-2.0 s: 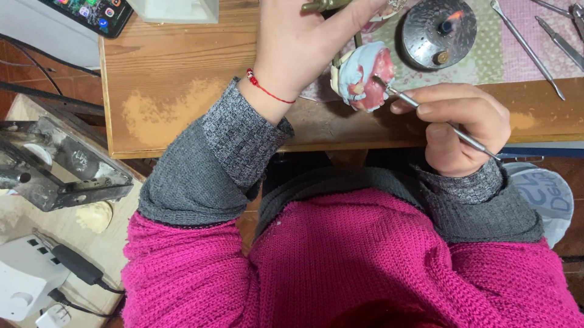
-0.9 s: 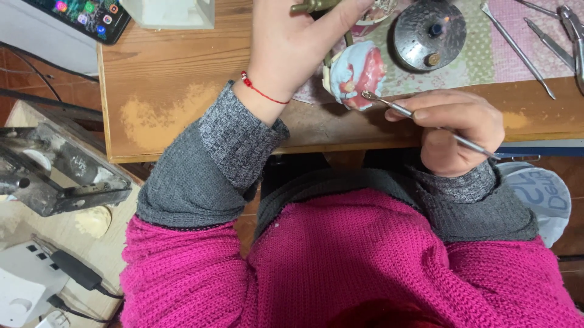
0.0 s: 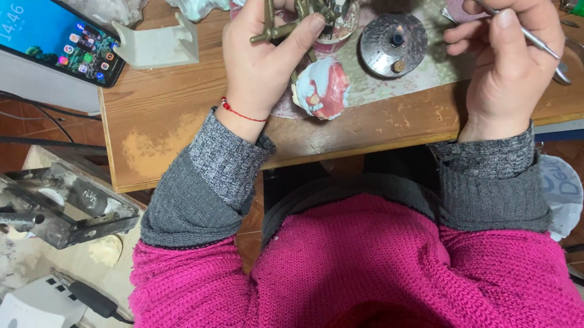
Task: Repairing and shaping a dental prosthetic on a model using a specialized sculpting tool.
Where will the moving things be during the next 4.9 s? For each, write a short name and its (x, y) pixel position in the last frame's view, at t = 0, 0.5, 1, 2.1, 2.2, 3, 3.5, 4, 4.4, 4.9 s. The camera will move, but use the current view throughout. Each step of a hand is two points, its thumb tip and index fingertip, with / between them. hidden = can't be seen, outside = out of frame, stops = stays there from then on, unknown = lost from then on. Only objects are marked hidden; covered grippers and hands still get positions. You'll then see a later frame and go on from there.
brass articulator with dental models and pink wax denture: (312, 59) (311, 57) (302, 57) (303, 67) (304, 68) (309, 128) (291, 126) (282, 122) (289, 131) (313, 159)
double-ended metal wax spatula: (516, 26) (535, 38) (453, 51) (460, 53) (460, 54) (439, 66) stops
left hand: (318, 20)/(296, 16) (312, 20)/(296, 3) (296, 16)/(285, 3) (299, 24)/(299, 24) (300, 24)/(300, 25) (308, 135)/(309, 128) (257, 138)/(264, 98) (260, 96)/(249, 79) (296, 106)/(275, 65) (336, 142)/(337, 103)
right hand: (505, 21)/(487, 21) (527, 46)/outside (464, 66)/(457, 58) (465, 74)/(466, 60) (466, 74)/(467, 60) (363, 160)/(362, 47) (343, 167)/(351, 93) (325, 194)/(349, 111) (365, 190)/(373, 113) (348, 137)/(341, 127)

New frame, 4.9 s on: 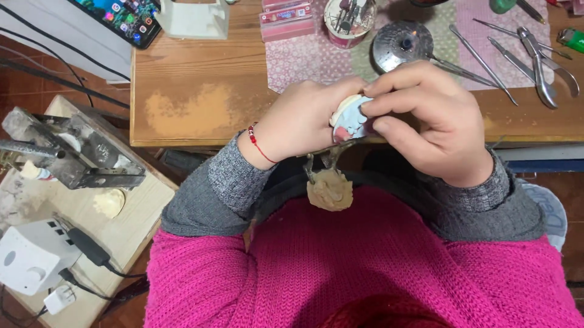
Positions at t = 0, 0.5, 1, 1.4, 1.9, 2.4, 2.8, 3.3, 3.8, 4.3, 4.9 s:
brass articulator with dental models and pink wax denture: (338, 141) (341, 138) (346, 136) (348, 126) (344, 98) (340, 102) (338, 97) (352, 103) (377, 112) (377, 108) (371, 111)
double-ended metal wax spatula: (464, 73) (464, 73) (464, 73) (464, 73) (464, 73) (466, 80) (501, 61) (470, 63) (486, 69) (496, 64) (495, 65)
left hand: (359, 130)/(369, 92) (358, 130)/(363, 90) (360, 121)/(365, 86) (360, 108)/(370, 69) (350, 75)/(349, 34) (349, 80)/(346, 38) (345, 78)/(339, 34) (344, 82)/(355, 51) (375, 92)/(388, 60) (379, 97)/(397, 53) (372, 90)/(381, 61)
right hand: (378, 121)/(374, 110) (384, 112)/(377, 105) (388, 98)/(383, 100) (514, 55)/(504, 57) (489, 60)/(482, 57) (469, 92)/(476, 88) (477, 84)/(475, 74) (471, 63)/(456, 62) (479, 68)/(462, 66) (488, 70)/(472, 67) (486, 74)/(462, 68)

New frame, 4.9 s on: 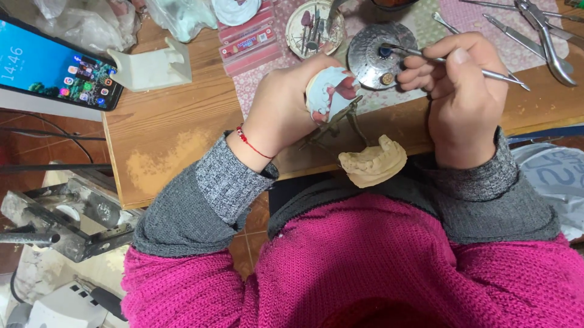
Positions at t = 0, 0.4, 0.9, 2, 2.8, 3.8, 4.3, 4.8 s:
double-ended metal wax spatula: (453, 65) (457, 65) (458, 66) (454, 67) (360, 129) (333, 136) (337, 134) (342, 135)
right hand: (460, 56)/(435, 54) (457, 55)/(438, 54) (456, 56)/(436, 54) (456, 58)/(438, 55) (382, 103)/(376, 100) (362, 108)/(354, 108) (361, 109)/(354, 109) (363, 113)/(353, 113)

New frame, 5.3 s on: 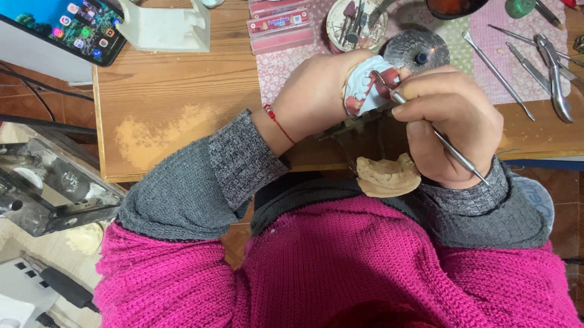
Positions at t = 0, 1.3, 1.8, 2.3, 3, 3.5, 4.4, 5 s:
double-ended metal wax spatula: (430, 128) (526, 70) (475, 119) (464, 134) (454, 137) (546, 37) (479, 124) (469, 131)
left hand: (380, 97)/(384, 66) (375, 110)/(381, 74) (381, 109)/(383, 77) (380, 111)/(383, 71) (381, 106)/(380, 72) (379, 109)/(381, 74) stops
right hand: (415, 112)/(402, 111) (547, 61)/(499, 75) (456, 100)/(440, 104) (441, 114)/(436, 108) (437, 118)/(425, 114) (542, 31)/(516, 41) (455, 106)/(445, 104) (441, 114)/(433, 109)

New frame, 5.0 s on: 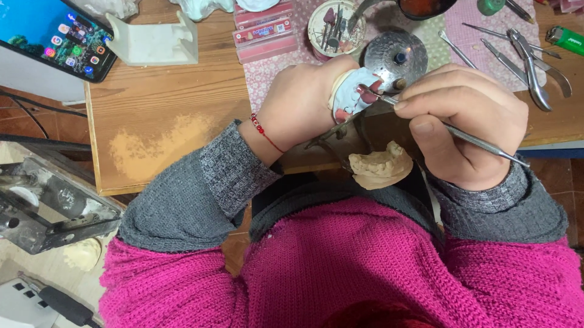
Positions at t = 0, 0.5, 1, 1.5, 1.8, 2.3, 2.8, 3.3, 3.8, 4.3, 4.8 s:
brass articulator with dental models and pink wax denture: (362, 124) (361, 123) (356, 124) (356, 117) (354, 116) (351, 116) (352, 115) (363, 119) (363, 124) stops
double-ended metal wax spatula: (444, 126) (446, 143) (519, 40) (513, 69) (473, 94) (460, 89) stops
left hand: (358, 109)/(357, 76) (357, 108)/(357, 75) (365, 102)/(362, 75) (356, 87)/(364, 63) (354, 86)/(365, 66) (353, 88)/(358, 69) (356, 90)/(358, 72) (359, 89)/(364, 75) (361, 91)/(364, 77) stops
right hand: (413, 111)/(406, 107) (415, 116)/(407, 117) (504, 24)/(487, 40) (482, 121)/(493, 70) (466, 95)/(465, 93) (504, 55)/(502, 51) (529, 52)/(524, 54) (409, 116)/(414, 112) (366, 136)/(370, 139) (366, 141)/(372, 141) (375, 140)/(374, 137)

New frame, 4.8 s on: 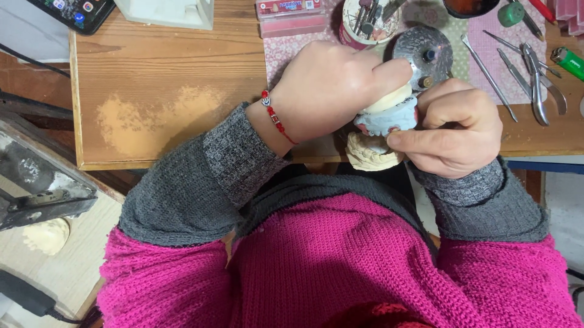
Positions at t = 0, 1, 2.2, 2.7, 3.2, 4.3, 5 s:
left hand: (385, 87)/(391, 75) (382, 83)/(388, 77) (371, 139)/(380, 134) (375, 137)/(381, 134) (377, 140)/(382, 136) (377, 136)/(384, 135) (367, 136)/(373, 136)
right hand: (389, 139)/(392, 136) (391, 129)/(423, 68) (387, 122)/(399, 98) (389, 122)/(400, 99) (386, 120)/(400, 98) (383, 119)/(394, 98) (384, 120)/(394, 98)

